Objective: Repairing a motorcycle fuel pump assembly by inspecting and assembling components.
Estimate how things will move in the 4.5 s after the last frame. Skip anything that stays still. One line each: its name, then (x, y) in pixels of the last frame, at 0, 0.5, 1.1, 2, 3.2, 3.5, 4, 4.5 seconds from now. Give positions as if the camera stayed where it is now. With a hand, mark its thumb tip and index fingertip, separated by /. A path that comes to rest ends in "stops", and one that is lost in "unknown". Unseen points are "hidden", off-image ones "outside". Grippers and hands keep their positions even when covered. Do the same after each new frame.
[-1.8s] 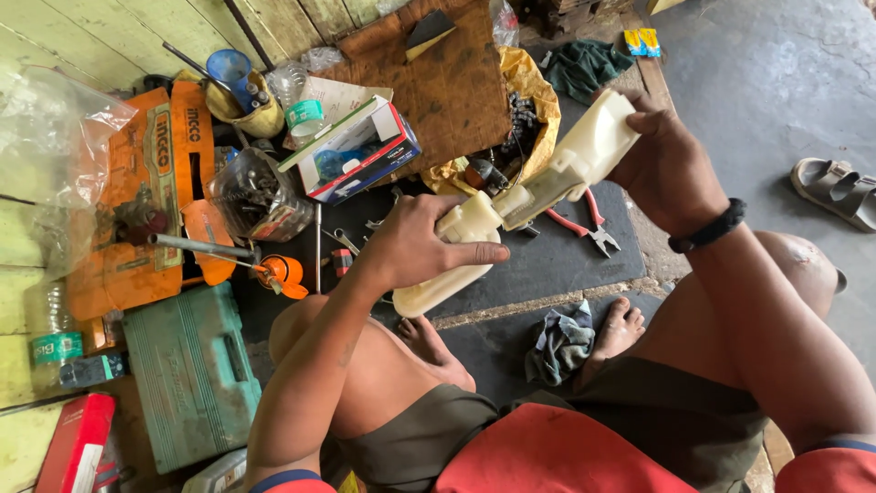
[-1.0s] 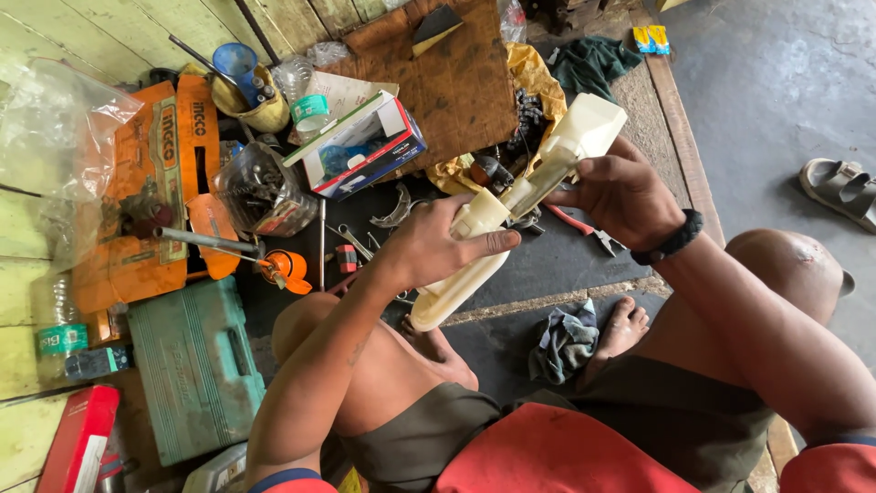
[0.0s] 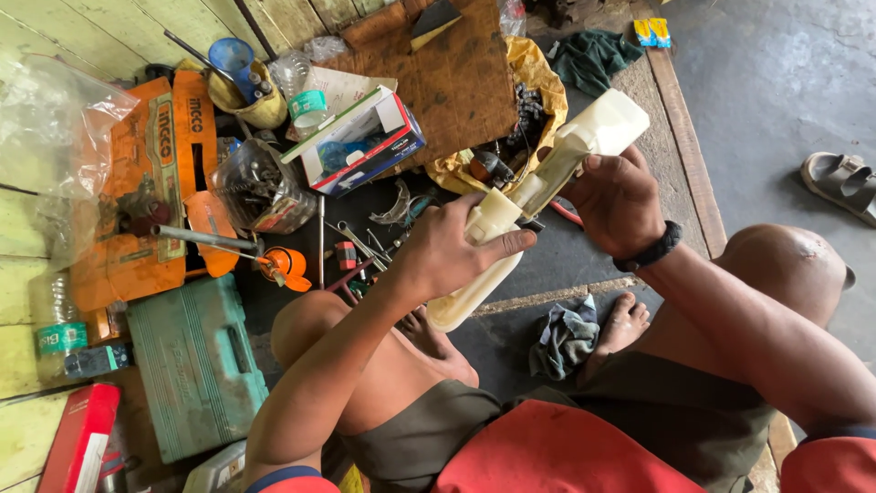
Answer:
cream plastic fuel pump assembly: (531, 199) (536, 204) (533, 201) (530, 208) (524, 232) (524, 241) stops
left hand: (533, 245)/(499, 222) (540, 255)/(499, 217) (536, 247)/(506, 229) (537, 252)/(507, 225) (528, 280)/(503, 231) (541, 281)/(496, 242) (534, 274)/(491, 252) (535, 289)/(491, 252)
right hand: (595, 164)/(573, 133) (593, 170)/(579, 136) (573, 198)/(572, 148) (574, 192)/(586, 115) (560, 251)/(550, 187) (553, 195)/(548, 196) (536, 188)/(544, 205) (526, 194)/(535, 205)

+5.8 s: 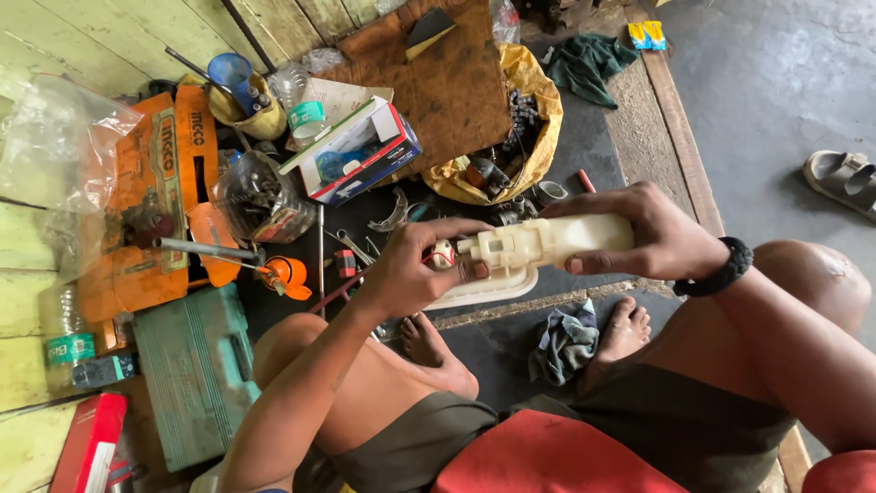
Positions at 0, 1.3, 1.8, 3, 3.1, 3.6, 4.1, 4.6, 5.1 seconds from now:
cream plastic fuel pump assembly: (523, 249) (518, 262) (516, 265) (543, 205) (537, 206) (542, 218) (533, 206) (541, 221) (500, 204)
left hand: (489, 270)/(490, 236) (503, 283)/(499, 249) (508, 283)/(501, 245) (477, 229)/(471, 188) (511, 265)/(475, 188) (524, 273)/(522, 250) (525, 261)/(513, 246) (536, 273)/(518, 252) (502, 226)/(491, 235)
right hand: (573, 270)/(546, 214) (562, 284)/(538, 239) (563, 286)/(537, 241) (621, 175)/(602, 147) (610, 165)/(600, 154) (599, 161)/(608, 163) (566, 198)/(584, 126) (574, 181)/(563, 167) (604, 145)/(595, 146)

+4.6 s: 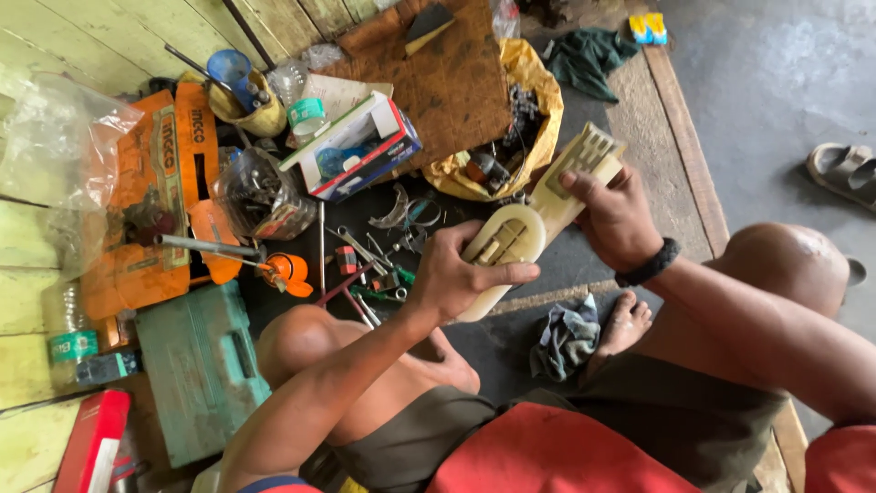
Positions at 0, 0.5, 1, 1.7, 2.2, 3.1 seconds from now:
cream plastic fuel pump assembly: (539, 218) (500, 202) (401, 210) (350, 116) hidden hidden
blue, red and white cardboard box: (355, 147) (355, 147) (355, 147) (359, 98) (359, 64) (342, 117)
left hand: (533, 270)/(516, 249) (501, 224)/(492, 233) (388, 235)/(366, 209) (349, 138)/(315, 121) (407, 115)/(407, 82) (516, 280)/(513, 266)
right hand: (572, 179)/(562, 164) (603, 142)/(595, 143) (639, 197)/(628, 180) (727, 249)/(712, 230) (699, 266)/(680, 249) (657, 289)/(677, 259)

